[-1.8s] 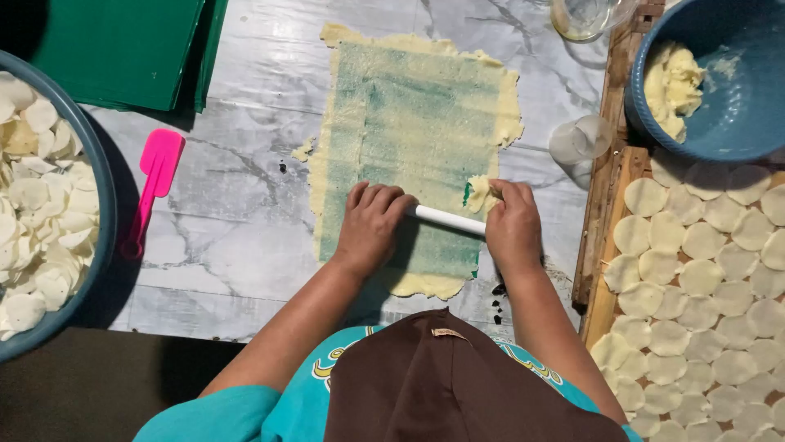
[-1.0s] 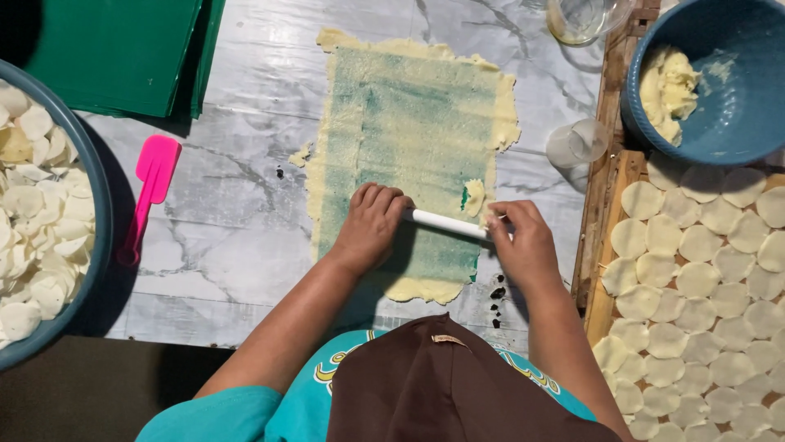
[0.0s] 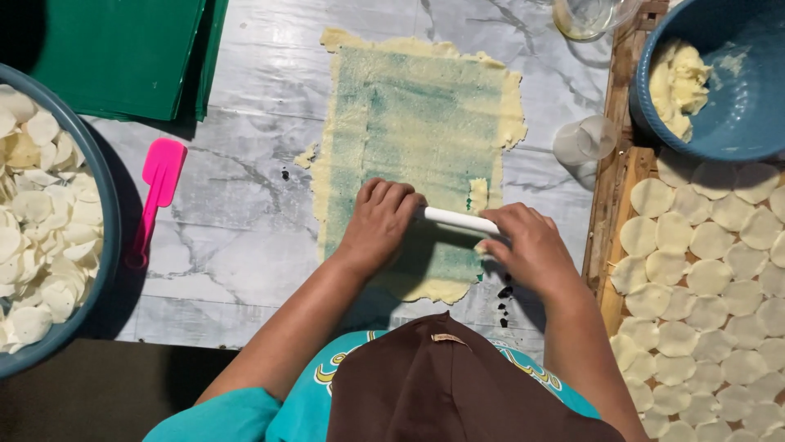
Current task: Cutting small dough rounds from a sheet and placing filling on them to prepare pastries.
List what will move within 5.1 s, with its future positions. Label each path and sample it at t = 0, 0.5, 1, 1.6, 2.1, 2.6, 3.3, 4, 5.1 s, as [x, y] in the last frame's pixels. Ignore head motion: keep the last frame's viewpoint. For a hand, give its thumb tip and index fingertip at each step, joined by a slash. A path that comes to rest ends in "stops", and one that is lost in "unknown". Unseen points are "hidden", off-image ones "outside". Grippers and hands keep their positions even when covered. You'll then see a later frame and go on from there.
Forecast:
white rolling pin: [454, 219] [466, 175] [453, 179] [448, 207] [450, 219] [446, 261] [454, 163] [462, 101] [478, 10]
left hand: [412, 210]/[420, 199] [431, 165]/[445, 132] [428, 165]/[423, 133] [427, 186]/[418, 150] [427, 177]/[414, 139] [402, 255]/[413, 241] [432, 137]/[417, 101] [430, 76]/[411, 35] outside
right hand: [488, 245]/[483, 214] [488, 192]/[515, 153] [477, 194]/[501, 155] [473, 208]/[493, 174] [485, 194]/[504, 164] [496, 285]/[490, 258] [473, 148]/[498, 111] [484, 90]/[516, 59] outside

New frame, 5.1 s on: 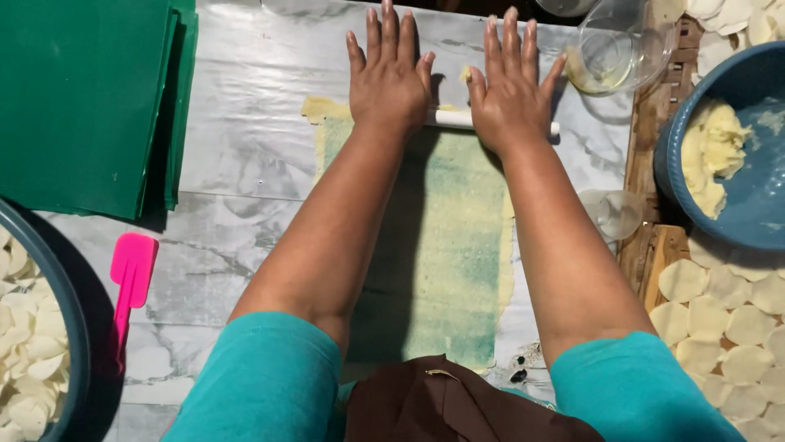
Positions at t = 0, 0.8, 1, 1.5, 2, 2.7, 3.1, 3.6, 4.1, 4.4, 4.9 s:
white rolling pin: [464, 119] [457, 134] [413, 236] [407, 182] [410, 139] [406, 151] [401, 182] [395, 182] [382, 247] [383, 238] [398, 169]
left hand: [428, 54]/[401, 13] [254, 161]/[215, 124] [326, 215]/[299, 173] [340, 108]/[313, 64] [340, 58]/[319, 5] [330, 103]/[303, 54] [342, 137]/[316, 93] [336, 138]/[311, 96] [332, 258]/[322, 226] [320, 227]/[322, 221] [328, 113]/[322, 82]
right hand: [474, 70]/[495, 24] [503, 164]/[495, 137] [442, 240]/[427, 220] [414, 140]/[433, 92] [417, 138]/[442, 96] [440, 124]/[462, 91] [427, 165]/[460, 124] [420, 164]/[457, 120] [431, 277]/[430, 246] [436, 260]/[430, 237] [451, 139]/[464, 98]

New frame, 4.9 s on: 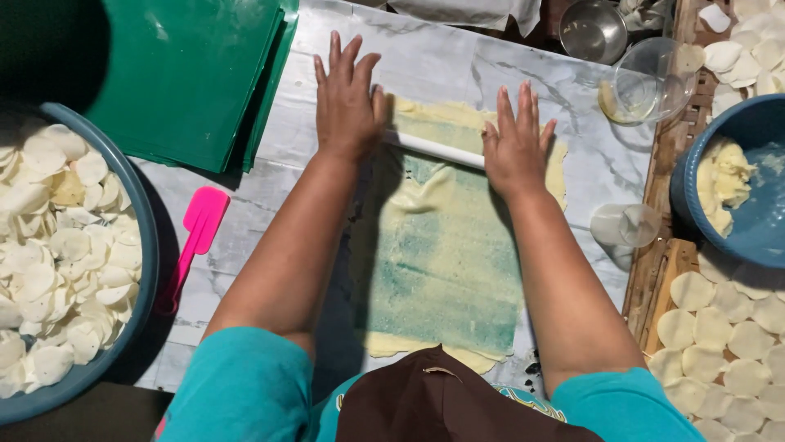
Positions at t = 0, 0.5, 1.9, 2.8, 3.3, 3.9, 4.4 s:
white rolling pin: [435, 150] [421, 204] [418, 277] [401, 292] [408, 258] [421, 202] [425, 152]
left hand: [377, 89]/[376, 60] [371, 221]/[366, 184] [375, 262]/[367, 227] [353, 305]/[334, 269] [370, 221]/[347, 188] [383, 149]/[366, 112] [385, 113]/[365, 73]
right hand: [488, 126]/[503, 90] [449, 241]/[465, 201] [440, 290]/[460, 256] [414, 318]/[441, 278] [433, 239]/[458, 202] [452, 172]/[479, 138] [456, 137]/[478, 101]

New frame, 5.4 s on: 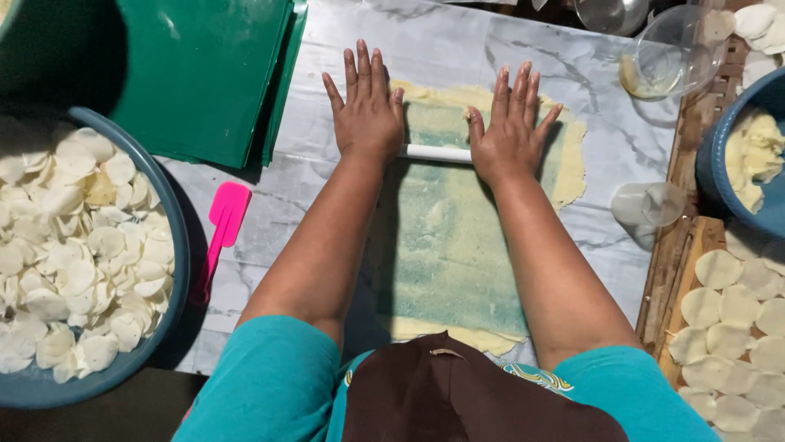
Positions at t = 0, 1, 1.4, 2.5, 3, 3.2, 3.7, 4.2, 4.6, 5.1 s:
white rolling pin: [439, 153] [428, 245] [423, 292] [472, 345] [463, 271] [456, 271] [461, 245] [462, 240] [463, 231] [453, 240]
strip of yellow dough: [404, 90] [404, 90] [404, 90] [404, 90] [404, 90] [404, 90] [410, 94] [468, 33] [563, 54] [532, 288]
left hand: [401, 89]/[375, 53] [394, 215]/[379, 181] [369, 283]/[380, 270] [420, 338]/[433, 324] [410, 272]/[420, 262] [399, 274]/[410, 261] [407, 256]/[410, 237] [408, 253]/[412, 230] [398, 245]/[403, 223] [395, 267]/[401, 249]
right hand: [469, 109]/[505, 71] [456, 240]/[469, 204] [468, 309]/[450, 289] [519, 368]/[510, 345] [520, 281]/[512, 260] [484, 186]/[475, 173] [409, 83]/[412, 74] [481, 9]/[477, 8] [582, 45]/[586, 32] [538, 287]/[543, 279]

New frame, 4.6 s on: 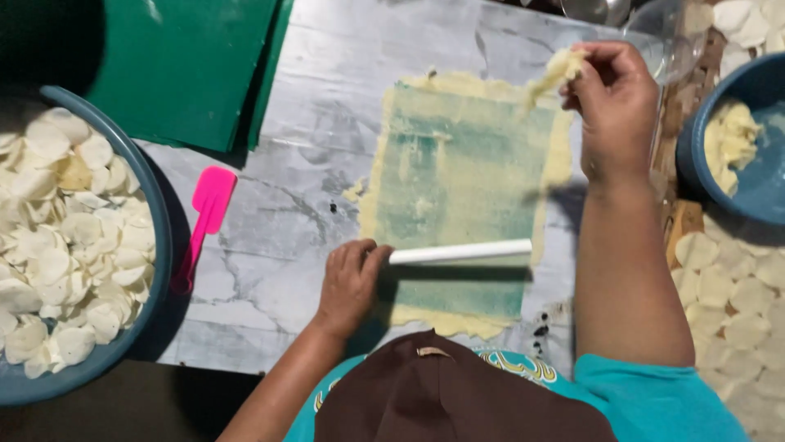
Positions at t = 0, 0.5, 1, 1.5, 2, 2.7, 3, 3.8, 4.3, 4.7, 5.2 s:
white rolling pin: [448, 253] [437, 263] [490, 294] [490, 278] [485, 312] [485, 322] [492, 302] [510, 240] [487, 281] [487, 273] [465, 327]
strip of yellow dough: [554, 74] [519, 312] [504, 321] [504, 321] hidden hidden hidden hidden hidden hidden hidden
left hand: [380, 266]/[385, 244] [376, 291]/[382, 274] [441, 284]/[458, 274] [468, 251]/[457, 217] [453, 325]/[448, 284] [436, 313]/[447, 301] [446, 300]/[453, 283] [487, 186]/[470, 144] [459, 290]/[458, 252] [461, 235]/[450, 197] [409, 316]/[423, 306]
right hand: [576, 67]/[580, 54] [523, 307]/[528, 300] [535, 289]/[544, 262] [520, 261]/[546, 232] [509, 336]/[537, 305] [533, 350]/[524, 320] [542, 319]/[530, 293] [538, 193]/[566, 153] [509, 297]/[528, 262] [525, 245]/[542, 216] [514, 345]/[501, 325]

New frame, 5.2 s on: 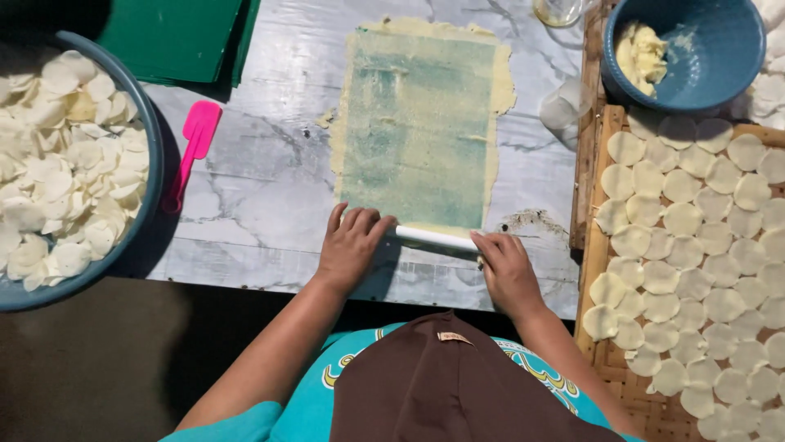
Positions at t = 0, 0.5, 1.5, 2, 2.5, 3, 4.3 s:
white rolling pin: [434, 239] [403, 141] outside outside outside outside [559, 142]
left hand: [379, 231]/[392, 219] [362, 147]/[352, 123] outside outside outside outside [329, 137]/[298, 107]
right hand: [482, 258]/[469, 236] [421, 169]/[442, 134] outside outside outside [423, 12]/outside [573, 119]/[600, 80]

